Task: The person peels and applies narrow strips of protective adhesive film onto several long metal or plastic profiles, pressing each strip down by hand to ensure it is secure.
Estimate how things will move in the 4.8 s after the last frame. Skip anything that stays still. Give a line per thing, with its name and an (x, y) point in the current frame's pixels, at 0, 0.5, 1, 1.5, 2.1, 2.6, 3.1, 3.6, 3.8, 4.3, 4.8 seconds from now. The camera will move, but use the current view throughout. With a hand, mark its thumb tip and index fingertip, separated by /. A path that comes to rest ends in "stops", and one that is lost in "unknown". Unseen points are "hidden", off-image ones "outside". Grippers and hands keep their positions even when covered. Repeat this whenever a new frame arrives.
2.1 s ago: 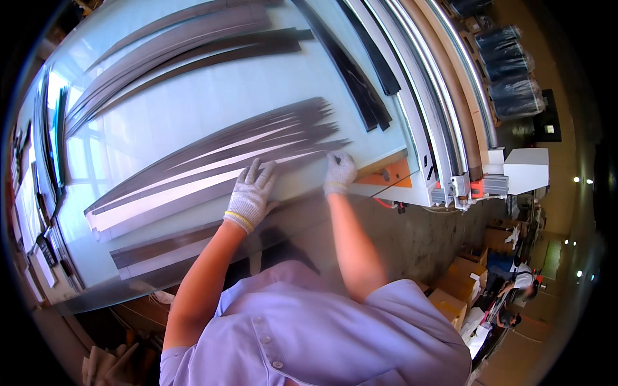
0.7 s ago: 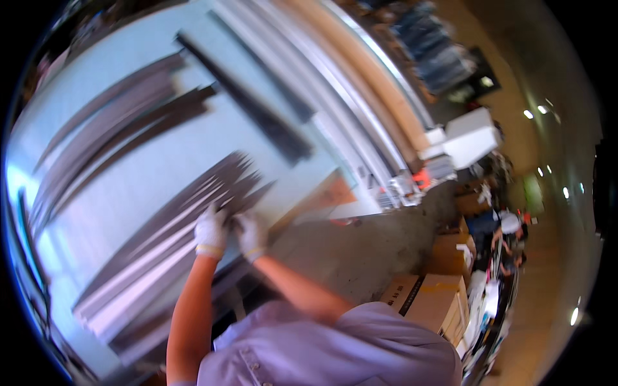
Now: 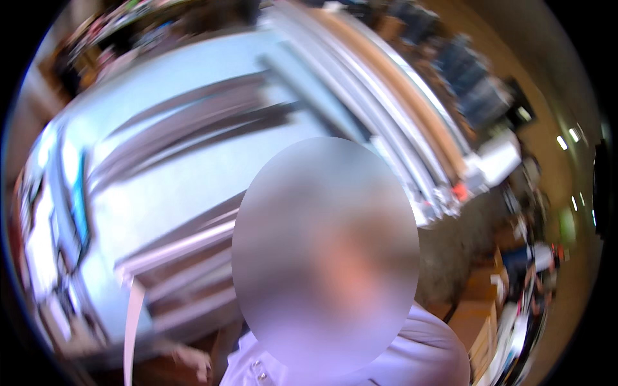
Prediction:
white tapered backing strip: (134, 304) (159, 332) (154, 371) hidden hidden hidden hidden hidden hidden hidden hidden
white tapered backing strip: (183, 250) (183, 250) (183, 250) (183, 250) (183, 250) (183, 250) (183, 250) (183, 250) (183, 250) (183, 250) (190, 268)
dark tapered strip: (188, 277) (188, 277) (195, 259) (211, 285) (218, 291) (221, 296) stops
left hand: (108, 383)/(106, 381) (167, 305)/(153, 301) (154, 380)/(162, 382) (155, 345)/(168, 338) (174, 334)/(156, 333) (195, 340)/(163, 321) (222, 328)/(190, 309) (176, 338)/(150, 334) (164, 320)/(140, 319) (305, 227)/(295, 203) (301, 228)/(294, 204)
right hand: (310, 205)/(308, 208) (217, 265)/(206, 253) (218, 265)/(211, 261) (233, 296)/(220, 290) (265, 296)/(253, 268) (264, 289)/(244, 266) (275, 265)/(275, 252) (270, 269)/(268, 258) (287, 245)/(283, 235) (310, 198)/(310, 194) (306, 200)/(306, 196)

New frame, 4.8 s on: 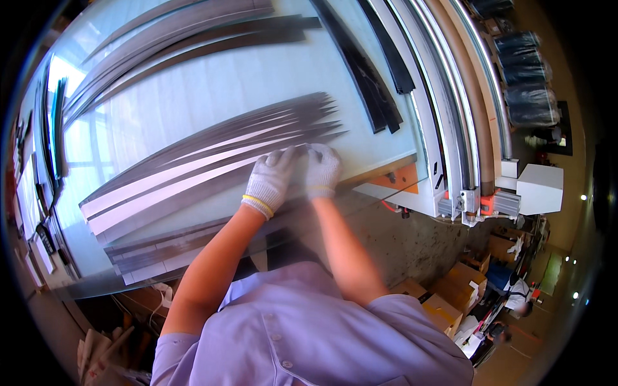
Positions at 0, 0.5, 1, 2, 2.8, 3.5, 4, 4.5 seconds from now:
white tapered backing strip: (166, 193) (166, 191) (191, 191) (133, 226) (156, 276) hidden hidden hidden
dark tapered strip: (188, 196) (188, 196) (188, 196) (188, 196) (188, 196) (160, 196) (177, 235) (178, 242)
left hand: (294, 185)/(294, 152) (291, 153)/(293, 145) (133, 233)/(133, 230) (101, 256)/(101, 256) (126, 293)/(123, 296) (117, 288)/(117, 282) (131, 267)/(144, 270) (188, 237)/(160, 216)
right hand: (311, 151)/(313, 146) (299, 157)/(300, 150) (307, 153)/(309, 148) (182, 201)/(171, 194) (203, 201)/(184, 174) (177, 211)/(168, 206) (208, 258)/(196, 250) (242, 202)/(246, 176)

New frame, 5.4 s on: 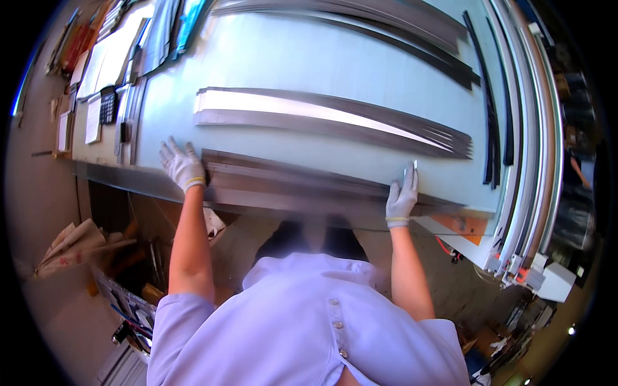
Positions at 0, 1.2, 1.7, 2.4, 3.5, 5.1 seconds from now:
white tapered backing strip: (275, 104) (275, 104) (296, 118) (311, 124) stops
dark tapered strip: (295, 121) (295, 121) (295, 121) (295, 121) (294, 149) (307, 135)
stack of dark tapered strips: (319, 106) (319, 106) (319, 106) (319, 106) (338, 135) (334, 116)
left hand: (188, 144)/(168, 137) (422, 175)/(430, 147) (421, 165)/(430, 145) (426, 160)/(438, 147) (387, 118)/(388, 93) (431, 162)/(444, 148)
right hand: (393, 181)/(410, 164) (449, 155)/(451, 156) (438, 154)/(441, 152) (453, 159)/(454, 159) (427, 119)/(446, 105) (448, 160)/(452, 156)

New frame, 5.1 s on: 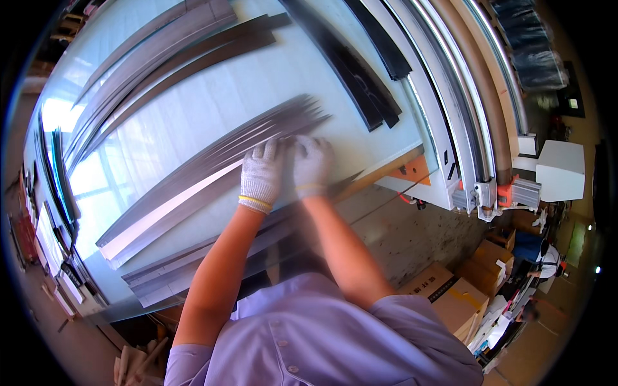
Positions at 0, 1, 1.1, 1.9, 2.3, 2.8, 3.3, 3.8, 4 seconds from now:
white tapered backing strip: (169, 206) (169, 206) (169, 206) (169, 206) (168, 208) (164, 212) (163, 223) (175, 199) (177, 211)
left hand: (278, 165)/(283, 138) (280, 166)/(285, 139) (280, 166)/(284, 139) (281, 163)/(282, 140) (280, 150)/(279, 132) (233, 155)/(234, 152) (112, 330)/(112, 327) (165, 232)/(153, 223) (153, 246)/(157, 243)
right hand: (299, 145)/(300, 138) (298, 145)/(299, 139) (298, 146)/(298, 139) (296, 146)/(297, 141) (293, 147)/(293, 141) (296, 144)/(297, 139) (311, 136)/(312, 130) (175, 210)/(167, 201) (178, 214)/(170, 198)

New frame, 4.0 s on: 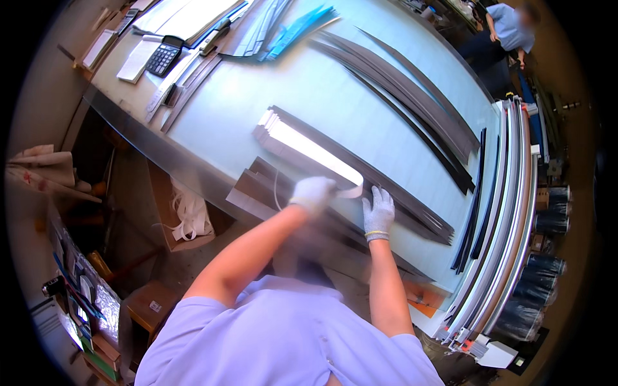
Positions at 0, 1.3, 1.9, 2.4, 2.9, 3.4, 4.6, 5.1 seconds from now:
white tapered backing strip: hidden (321, 165) (321, 165) (321, 165) (321, 172) (315, 169) (260, 135) (160, 172)
dark tapered strip: (328, 174) (314, 214) stops
left hand: (331, 191)/(331, 192) (236, 195)/(231, 172) (407, 249)/(426, 234) (418, 243)/(431, 231) (419, 241)/(430, 231) (434, 232)/(432, 228) (267, 149)/(270, 147) (158, 196)/(156, 199)
right hand: (364, 200)/(374, 187) (341, 256)/(344, 242) (429, 251)/(431, 249) (435, 242)/(436, 241) (430, 239)/(432, 236) (429, 239)/(430, 236) (350, 195)/(355, 175) (351, 190)/(352, 169)

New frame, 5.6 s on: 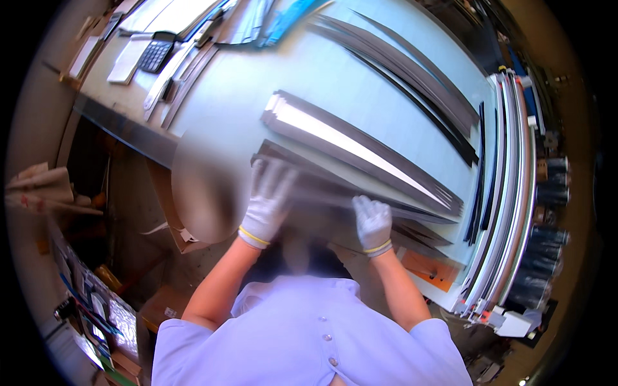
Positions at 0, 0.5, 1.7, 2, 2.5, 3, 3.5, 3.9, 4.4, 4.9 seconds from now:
white tapered backing strip: (333, 137) (333, 137) (333, 137) (340, 156) (343, 156) (314, 149) (162, 163) (180, 217) (206, 243) (201, 243)
dark tapered strip: (333, 186) (342, 200) (340, 201) (340, 201) (340, 201) (340, 201) (340, 201) (340, 201) (340, 201) hidden
dark tapered strip: (343, 154) (343, 154) (343, 154) (343, 154) (343, 154) (343, 154) (343, 154) (343, 154) (346, 145) (345, 182)
left hand: (284, 199)/(292, 171) (314, 207)/(318, 180) (420, 218)/(433, 200) (421, 218)/(433, 200) (432, 202)/(436, 194) (308, 138)/(307, 135) (104, 152)/(105, 146) (158, 218)/(160, 217) (200, 243)/(191, 244) (210, 250)/(212, 253)
right hand: (362, 212)/(359, 199) (400, 228)/(405, 216) (446, 215)/(448, 214) (444, 212)/(444, 210) (434, 207)/(435, 204) (435, 209)/(435, 207) (443, 201)/(445, 199) (368, 173)/(375, 153) (388, 164)/(384, 153) (344, 234)/(344, 218)

